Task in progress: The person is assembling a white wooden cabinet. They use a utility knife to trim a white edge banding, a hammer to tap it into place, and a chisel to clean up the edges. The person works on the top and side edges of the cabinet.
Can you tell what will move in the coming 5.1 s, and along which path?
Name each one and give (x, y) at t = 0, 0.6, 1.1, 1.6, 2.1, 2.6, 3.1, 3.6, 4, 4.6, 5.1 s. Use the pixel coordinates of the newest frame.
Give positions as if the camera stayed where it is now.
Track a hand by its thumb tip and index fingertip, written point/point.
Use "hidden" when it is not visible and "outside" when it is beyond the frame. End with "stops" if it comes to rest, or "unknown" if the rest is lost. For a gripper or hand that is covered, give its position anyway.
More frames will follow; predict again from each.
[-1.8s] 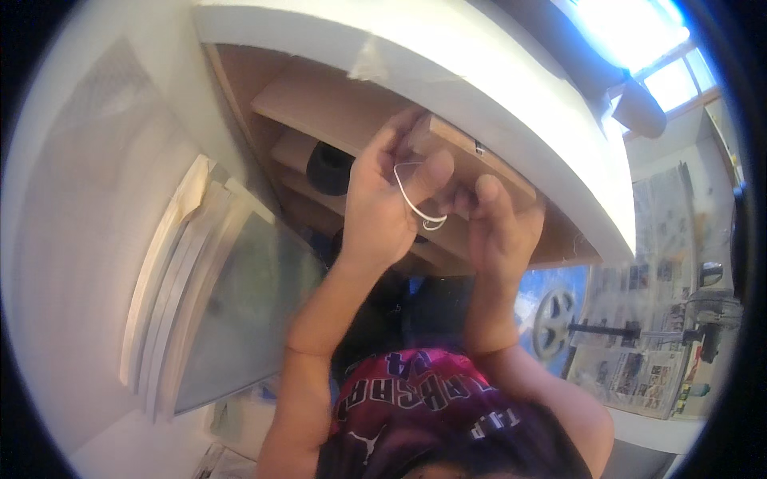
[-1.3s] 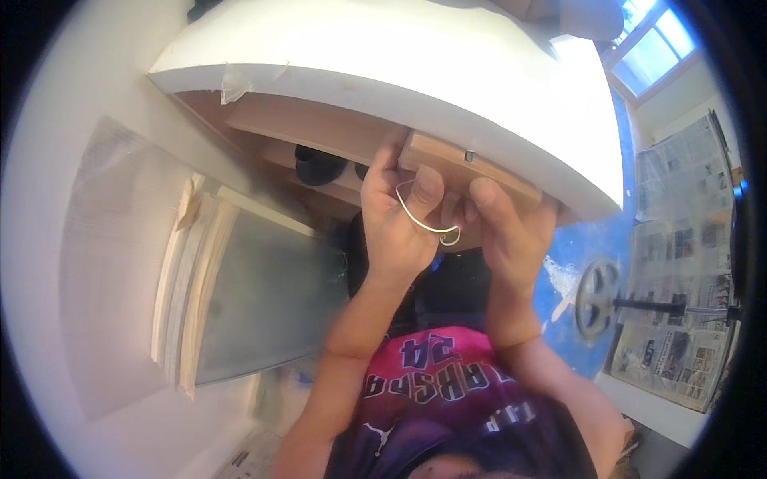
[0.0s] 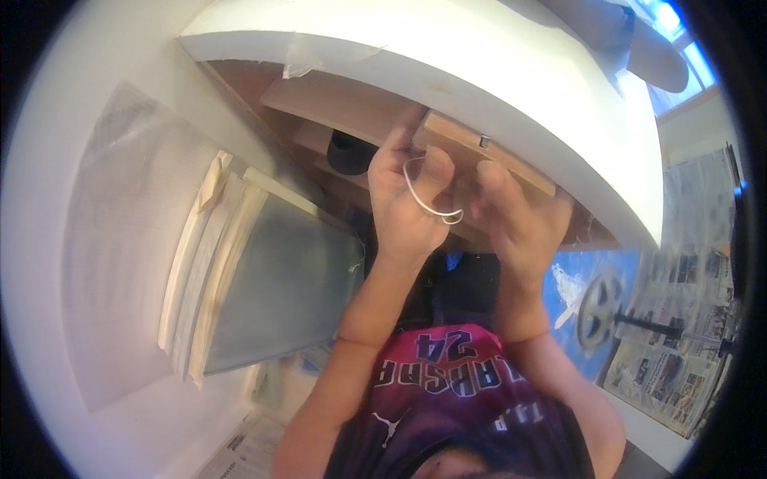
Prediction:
wooden edge trimmer block: (482, 156) (448, 131) (396, 100) (340, 74) (290, 63) (425, 149) (490, 231) (487, 250) (490, 263) (488, 267) (475, 267)
curled white edge banding shaving: (425, 207) (387, 184) (337, 158) (298, 130) (260, 123) (365, 169) (450, 251) (450, 277) (453, 284) (455, 292) (450, 292)
left hand: (436, 158)/(433, 101) (389, 132)/(394, 83) (332, 100)/(345, 71) (278, 84)/(298, 51) (233, 84)/(256, 57) (247, 111)/(269, 75) (275, 112)/(369, 51) (420, 163)/(496, 118) (229, 97)/(278, 54) (219, 47)/(231, 34) (233, 53)/(241, 42)
right hand: (481, 164)/(491, 151) (438, 142)/(444, 130) (381, 103)/(389, 99) (324, 82)/(331, 69) (269, 76)/(274, 63) (412, 159)/(438, 129) (485, 246)/(504, 217) (484, 267)/(502, 237) (490, 277)/(508, 248) (487, 279)/(502, 255) (476, 279)/(490, 254)

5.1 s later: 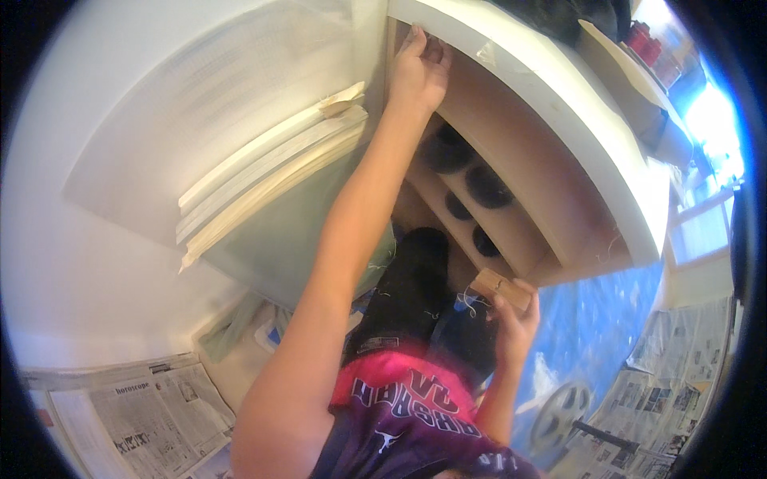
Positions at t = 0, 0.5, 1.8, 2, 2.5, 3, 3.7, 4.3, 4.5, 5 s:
wooden edge trimmer block: (499, 291) (526, 274) (517, 394) (510, 399) stops
red and black utility knife: hidden hidden (463, 392) (463, 392) (473, 392) (538, 355) (458, 73) (480, 57) (475, 62) (470, 60)
curled white edge banding shaving: (470, 303) (471, 298) (489, 378) (485, 378) hidden hidden hidden hidden hidden hidden
left hand: (414, 29)/(422, 26) (516, 94)/(514, 90) (505, 268)/(509, 259) (467, 183)/(469, 158) outside (399, 22)/(403, 22) (401, 50)/(410, 49) (438, 44)/(435, 48) (433, 35)/(436, 39) (424, 36)/(428, 44)
right hand: (498, 298)/(516, 284) (499, 295)/(519, 280) (506, 393)/(503, 393) (492, 401)/(488, 411) (463, 379)/(475, 388) (527, 360)/(535, 348) (468, 82)/(458, 62) (479, 61)/(486, 55) (474, 60)/(480, 56) (475, 70)/(477, 63)

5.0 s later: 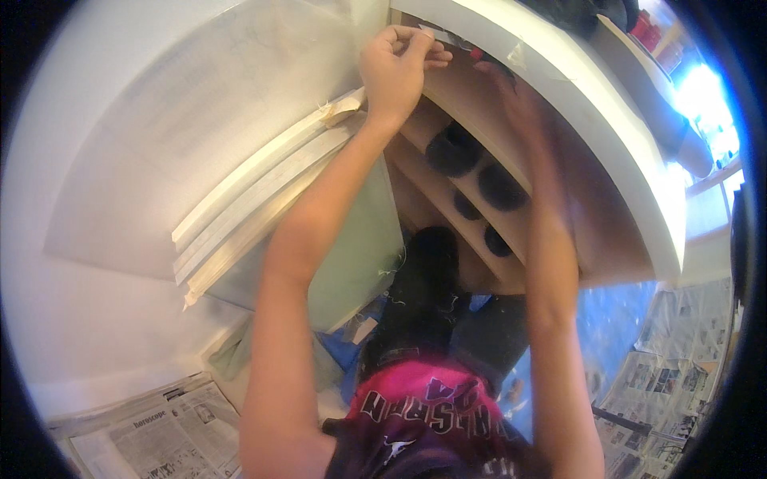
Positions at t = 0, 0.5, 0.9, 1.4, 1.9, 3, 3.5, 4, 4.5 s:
red and black utility knife: (478, 56) (494, 85) (538, 155) (507, 111) (552, 254) (553, 352) (557, 347) (607, 316) (658, 327)
left hand: (426, 31)/(431, 40) (396, 16)/(408, 12) (411, 11)/(420, 6) (414, 14)/(416, 10) (421, 44)/(437, 46) (607, 242)/(602, 205) (592, 245)/(583, 199) (599, 233)/(587, 189) (615, 245)/(614, 225)
right hand: (483, 66)/(482, 57) (495, 93)/(505, 78) (539, 167)/(550, 145) (516, 127)/(522, 101) (544, 270)/(542, 249) (543, 356)/(548, 342) (553, 351)/(549, 341) (597, 330)/(598, 307) (649, 338)/(663, 312)

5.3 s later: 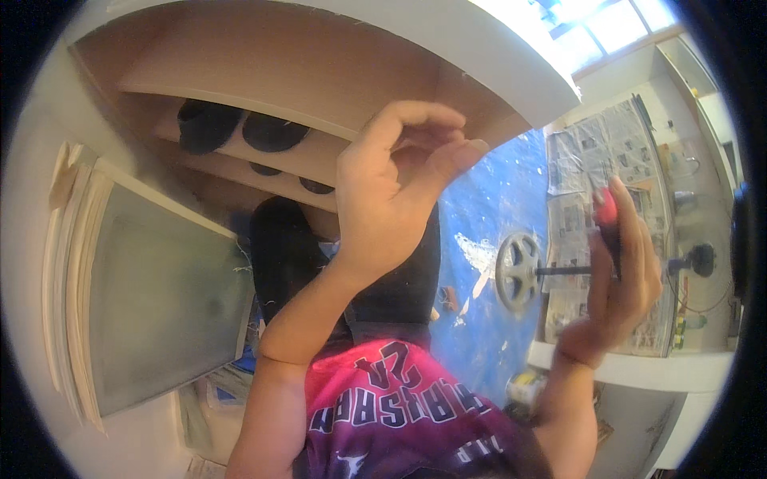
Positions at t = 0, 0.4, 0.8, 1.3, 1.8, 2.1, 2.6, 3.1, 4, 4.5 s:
red and black utility knife: (606, 211) (574, 157) (587, 161) (560, 167) (544, 163) (543, 162) (537, 156) (551, 172) (548, 150) (609, 229)
left hand: (473, 151)/(454, 124) (488, 98)/(487, 99) (503, 96)/(503, 97) (489, 97)/(495, 100) (480, 94)/(478, 103) (481, 89)/(479, 100) (478, 91)/(466, 89) (485, 111)/(477, 101) (494, 91)/(476, 82) (501, 120)/(482, 87)
right hand: (592, 228)/(617, 177) (608, 213)/(596, 135) (612, 215)/(604, 138) (601, 240)/(592, 158) (583, 250)/(582, 154) (577, 244)/(583, 152) (571, 237)/(576, 147) (591, 258)/(590, 166) (584, 234)/(579, 147) (603, 275)/(626, 217)

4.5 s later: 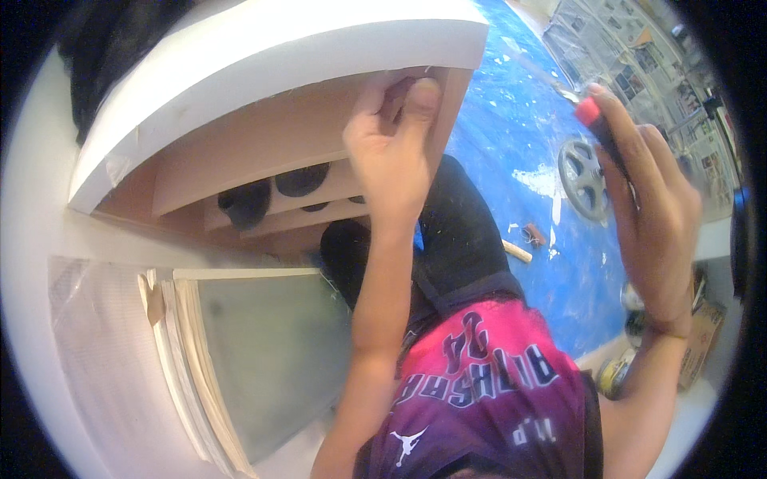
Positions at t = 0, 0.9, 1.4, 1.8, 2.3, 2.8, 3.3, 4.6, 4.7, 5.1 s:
red and black utility knife: (590, 115) (663, 104) (665, 92) (672, 84) (624, 82) (555, 45) (536, 39) (516, 47) (512, 45) (504, 43)
left hand: (433, 86)/(410, 64) (497, 105)/(485, 75) (514, 92)/(486, 59) (485, 93)/(480, 57) (434, 79)/(443, 58) (428, 49)/(445, 47) (418, 32)/(441, 29) (404, 36)/(413, 24) (408, 33)/(415, 22) (406, 32)/(408, 20)
right hand: (612, 162)/(595, 96) (650, 138)/(657, 92) (645, 124)/(651, 68) (655, 113)/(661, 59) (634, 109)/(603, 43) (596, 77)/(525, 16) (590, 86)/(521, 23) (563, 94)/(507, 34) (559, 93)/(509, 34) (547, 82)/(495, 25)

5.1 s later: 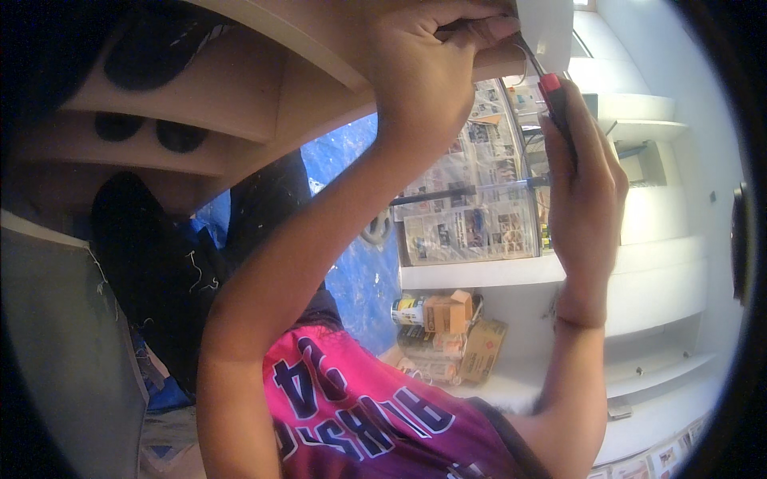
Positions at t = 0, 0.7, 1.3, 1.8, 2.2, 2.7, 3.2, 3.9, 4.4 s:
red and black utility knife: (551, 87) (558, 108) (544, 95) (576, 135) (587, 155) (584, 143) (545, 148) (404, 150) (358, 164)
left hand: (506, 17)/(506, 11) (507, 35)/(510, 30) (500, 24)/(504, 13) (491, 49)/(485, 36) (508, 85)/(515, 76) (501, 97)/(522, 83) (497, 64)/(506, 59) (446, 61)/(438, 49) (433, 58)/(448, 41)
right hand: (556, 127)/(562, 78) (560, 142)/(567, 95) (545, 126)/(555, 85) (567, 156)/(579, 119) (575, 175)/(585, 147) (568, 159)/(585, 130) (533, 163)/(542, 136) (397, 172)/(395, 142) (360, 191)/(355, 154)

